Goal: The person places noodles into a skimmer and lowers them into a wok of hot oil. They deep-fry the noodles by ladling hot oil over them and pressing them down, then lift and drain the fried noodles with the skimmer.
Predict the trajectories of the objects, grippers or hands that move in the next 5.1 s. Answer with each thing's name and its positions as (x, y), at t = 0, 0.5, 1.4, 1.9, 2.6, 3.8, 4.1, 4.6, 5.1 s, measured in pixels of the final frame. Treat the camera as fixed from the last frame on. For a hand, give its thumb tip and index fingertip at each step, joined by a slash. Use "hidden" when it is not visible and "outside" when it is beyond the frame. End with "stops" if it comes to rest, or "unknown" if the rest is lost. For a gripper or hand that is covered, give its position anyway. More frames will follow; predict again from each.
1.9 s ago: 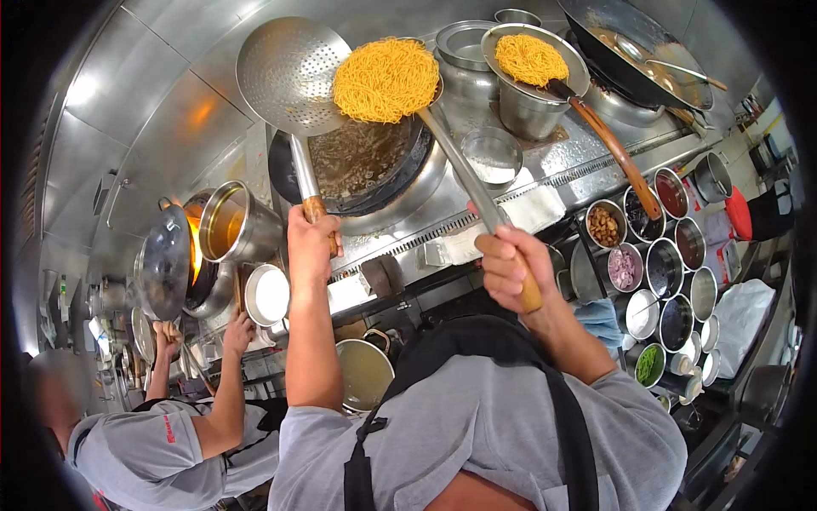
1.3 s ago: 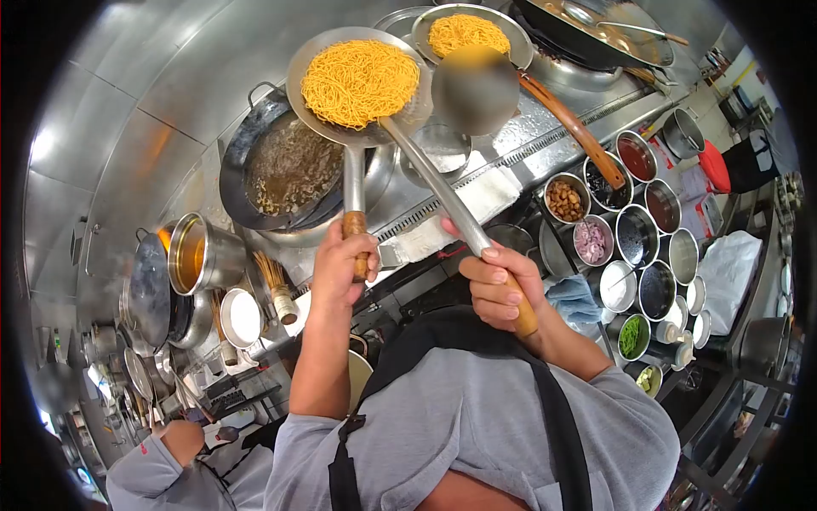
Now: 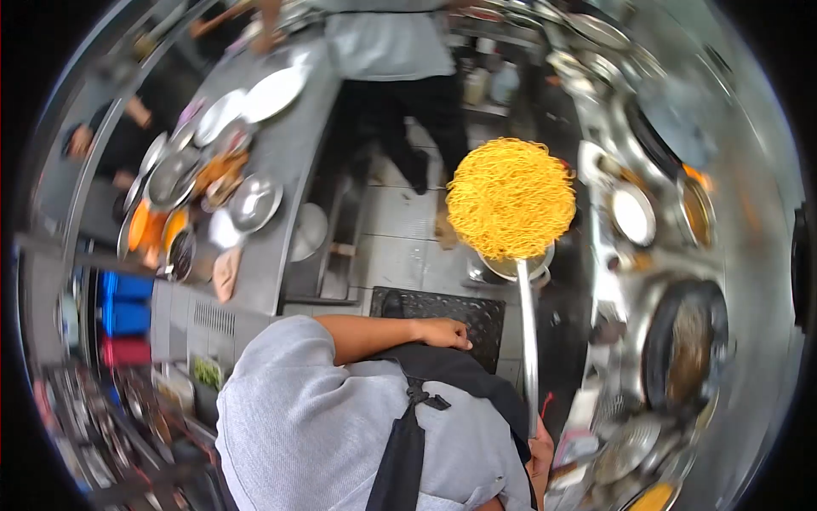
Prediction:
long steel ladle: (527, 313) (274, 120) (306, 113) (633, 462) outside outside outside outside outside
wood-handled mesh strainer: (648, 501) (648, 501) (648, 501) (648, 501) (648, 501) (690, 426) (656, 498) outside outside
yellow noodle cake: (511, 198) (274, 76) (278, 94) stops
yellow noodle cake: (652, 498) (652, 498) (652, 498) (652, 498) (652, 498) (652, 498) (652, 498) (652, 498) (617, 454)
left hand: (472, 349)/(462, 344) (343, 295)/(345, 296) (347, 286)/(348, 287) (457, 350)/(455, 352) outside (619, 450)/(646, 446) outside (579, 495)/(586, 486) (575, 477)/(579, 470)
right hand: (523, 439)/(522, 402) (305, 154)/(295, 147) (341, 192)/(349, 157) (507, 498)/(545, 489) outside outside outside outside outside

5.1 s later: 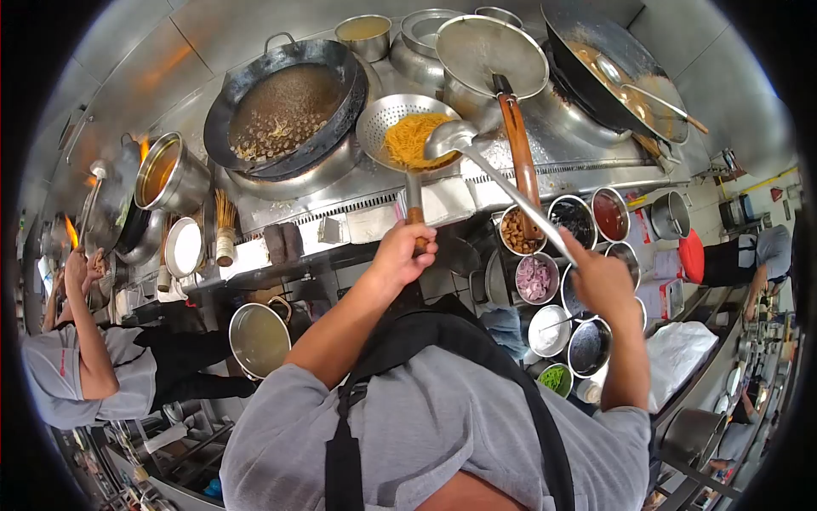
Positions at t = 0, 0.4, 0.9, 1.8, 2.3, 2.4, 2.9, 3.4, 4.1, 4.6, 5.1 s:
perforated steel skimmer: (408, 134) (412, 129) (271, 75) (251, 111) (261, 106) stops
long steel ladle: (502, 183) (530, 135) (407, 66) (259, 140) (287, 111) (291, 99) (275, 125) (286, 120) (265, 142) (348, 90) (417, 164)
yellow noodle cake: (420, 141) (424, 129) (282, 75) (257, 113) (261, 108) (266, 105) (269, 107) (266, 107) (262, 108) (266, 104) (267, 102)
left hand: (433, 232)/(426, 227) (392, 274)/(392, 251) (242, 187)/(248, 177) (226, 180)/(229, 181) (227, 174)/(230, 181) (227, 176)/(231, 182) (229, 179)/(235, 179) stops
right hand: (582, 277)/(570, 235) (560, 282)/(573, 229) (408, 216)/(422, 163) (277, 169)/(271, 169) (299, 155)/(308, 134) (312, 152)/(318, 123) (284, 168)/(293, 154) (292, 159)/(301, 147) (275, 169)/(281, 164) (352, 162)/(367, 133) (468, 194)/(481, 162)

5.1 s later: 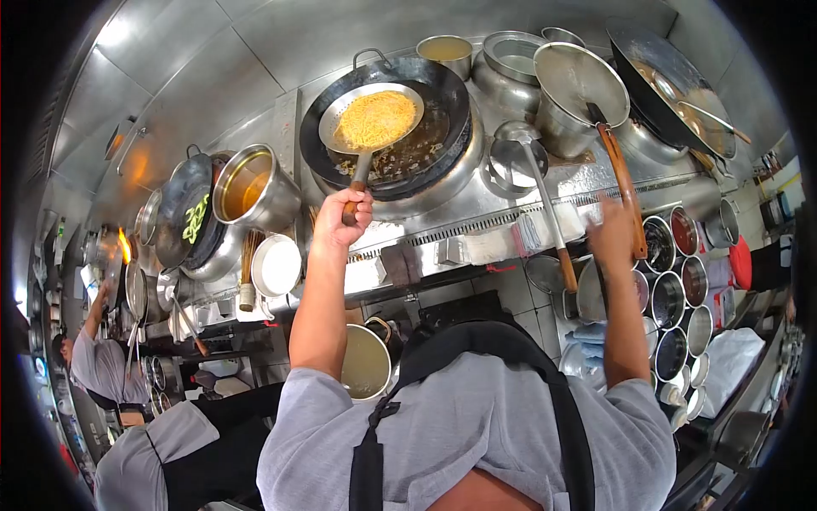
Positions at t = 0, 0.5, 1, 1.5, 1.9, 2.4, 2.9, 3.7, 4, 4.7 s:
perforated steel skimmer: (371, 119) (382, 113) (401, 108) (374, 110) (352, 72) (322, 73) (334, 69) (321, 88) (309, 96) (283, 128)
wood-handled mesh strainer: (595, 112) (600, 108) (598, 109) (598, 109) (493, 46) (413, 115) (400, 140) (450, 98) (421, 133) (420, 27)
yellow noodle cake: (377, 119) (390, 115) (410, 110) (382, 111) (360, 73) (331, 73) (343, 70) (327, 89) (317, 96) (290, 128)
left hand: (360, 194)/(363, 191) (357, 190)/(361, 187) (373, 189)/(380, 186) (363, 192)/(369, 187) (327, 165)/(339, 158) (302, 165)/(317, 156) (301, 165)/(315, 158) (301, 186)/(312, 178) (296, 189)/(306, 182) (305, 213)/(306, 208)
right hand: (589, 220)/(600, 191) (657, 181)/(670, 152) (668, 150)/(665, 128) (629, 197)/(627, 184) (558, 135)/(551, 111) (489, 174)/(477, 155) (488, 205)/(476, 190) (531, 165)/(516, 145) (499, 199)/(489, 181) (541, 162)/(529, 125)

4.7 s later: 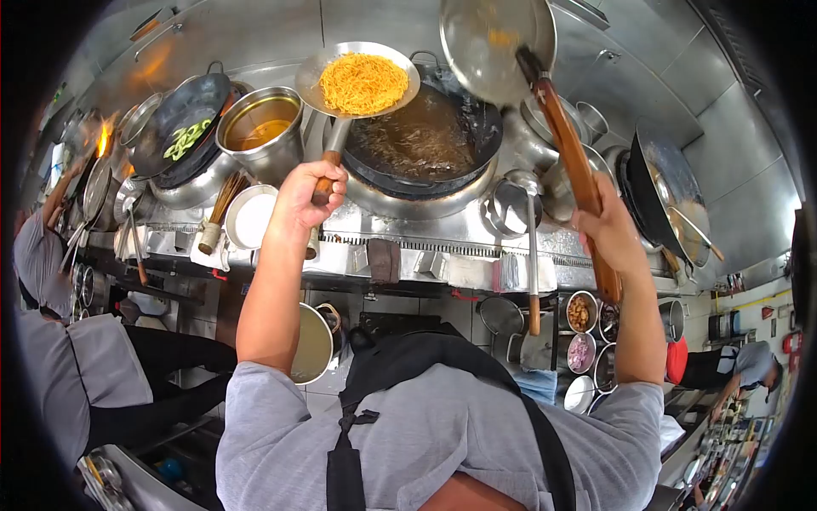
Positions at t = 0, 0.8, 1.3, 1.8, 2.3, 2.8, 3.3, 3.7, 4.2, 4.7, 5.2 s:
perforated steel skimmer: (357, 80) (408, 88) (437, 99) (432, 93) (433, 84) (419, 94) outside (450, 82) (434, 95) (474, 31) (456, 88)
long steel ladle: (531, 236) (531, 236) (531, 236) (543, 229) (507, 72) (499, 120) (632, 138) (590, 183) (521, 192) (574, 171) (529, 179)
wood-handled mesh strainer: (529, 64) (601, 84) (607, 199) (602, 188) stops
yellow noodle cake: (364, 83) (411, 97) (442, 109) (438, 104) (439, 95) (428, 104) (443, 96) (455, 91) (448, 105) outside (468, 92)
left hand: (338, 171)/(338, 167) (377, 175)/(378, 170) (390, 175)/(395, 174) (399, 184)/(400, 177) (403, 185)/(402, 173) (391, 180)/(388, 174) (441, 54)/(440, 45) (409, 165)/(407, 158) (405, 178)/(401, 172) (438, 122)/(432, 111) (420, 182)/(415, 172)
right hand: (577, 215)/(577, 183) (593, 197)/(602, 177) (616, 266)/(618, 258) (544, 301)/(557, 276) (524, 141)/(514, 123) (504, 169)/(506, 156) (609, 205)/(618, 185) (566, 235)/(576, 220) (527, 264)/(535, 237) (557, 260)/(573, 233) (529, 272)/(548, 241)

